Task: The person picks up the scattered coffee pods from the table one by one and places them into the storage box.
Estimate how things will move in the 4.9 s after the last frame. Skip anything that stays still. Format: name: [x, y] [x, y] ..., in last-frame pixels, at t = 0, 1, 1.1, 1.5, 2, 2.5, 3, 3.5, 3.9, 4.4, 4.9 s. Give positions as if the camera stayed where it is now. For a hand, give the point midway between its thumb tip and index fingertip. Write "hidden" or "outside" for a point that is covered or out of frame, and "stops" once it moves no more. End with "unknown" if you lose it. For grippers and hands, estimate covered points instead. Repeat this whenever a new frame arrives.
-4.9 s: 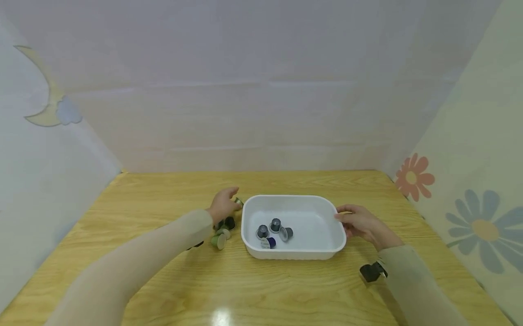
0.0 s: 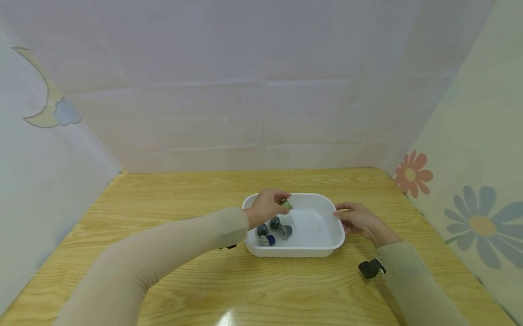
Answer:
green coffee pod: [286, 205] [293, 208] [292, 218] stops
left hand: [295, 204] [302, 206] [301, 206] [286, 200] [262, 197] [239, 197] [225, 204] [212, 207] [207, 210] [202, 218] [204, 221]

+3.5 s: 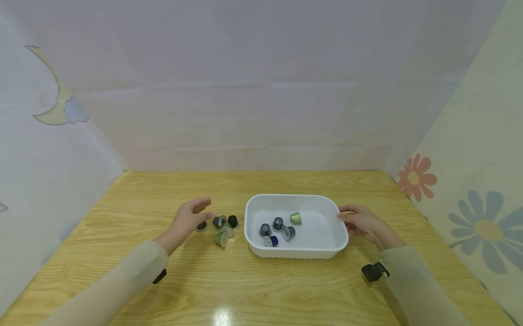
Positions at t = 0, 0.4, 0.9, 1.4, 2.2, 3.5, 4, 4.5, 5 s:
dark gray coffee pod: [201, 225] [201, 225] [200, 224] [200, 223] [203, 213] [229, 213] [239, 212] [252, 212] [262, 214]
left hand: [216, 207] [211, 210] [206, 218] [207, 221] [210, 211] [236, 210] [246, 209] [259, 211] [270, 214]

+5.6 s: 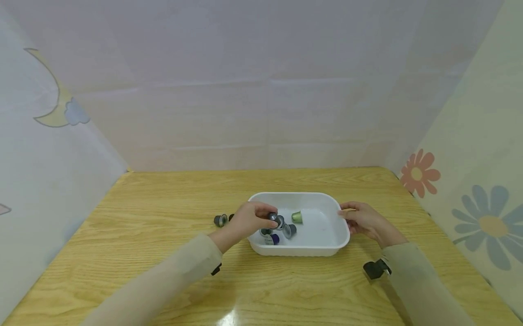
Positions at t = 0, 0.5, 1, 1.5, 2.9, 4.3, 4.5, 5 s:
dark gray coffee pod: [273, 218] [281, 220] [293, 228] [298, 229] [295, 243] stops
left hand: [284, 218] [292, 220] [304, 229] [308, 231] [274, 213] [226, 208] [225, 211] [226, 213]

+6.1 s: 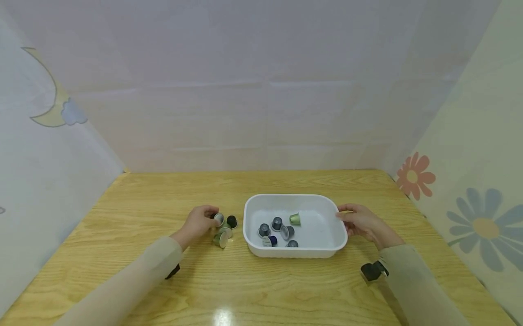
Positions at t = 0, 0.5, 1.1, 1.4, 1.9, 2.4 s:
black coffee pod with silver lid: [217, 218] [220, 212] [226, 211] [233, 212] [246, 213] [257, 214]
left hand: [223, 218] [225, 211] [232, 210] [240, 211] [253, 213] [265, 215]

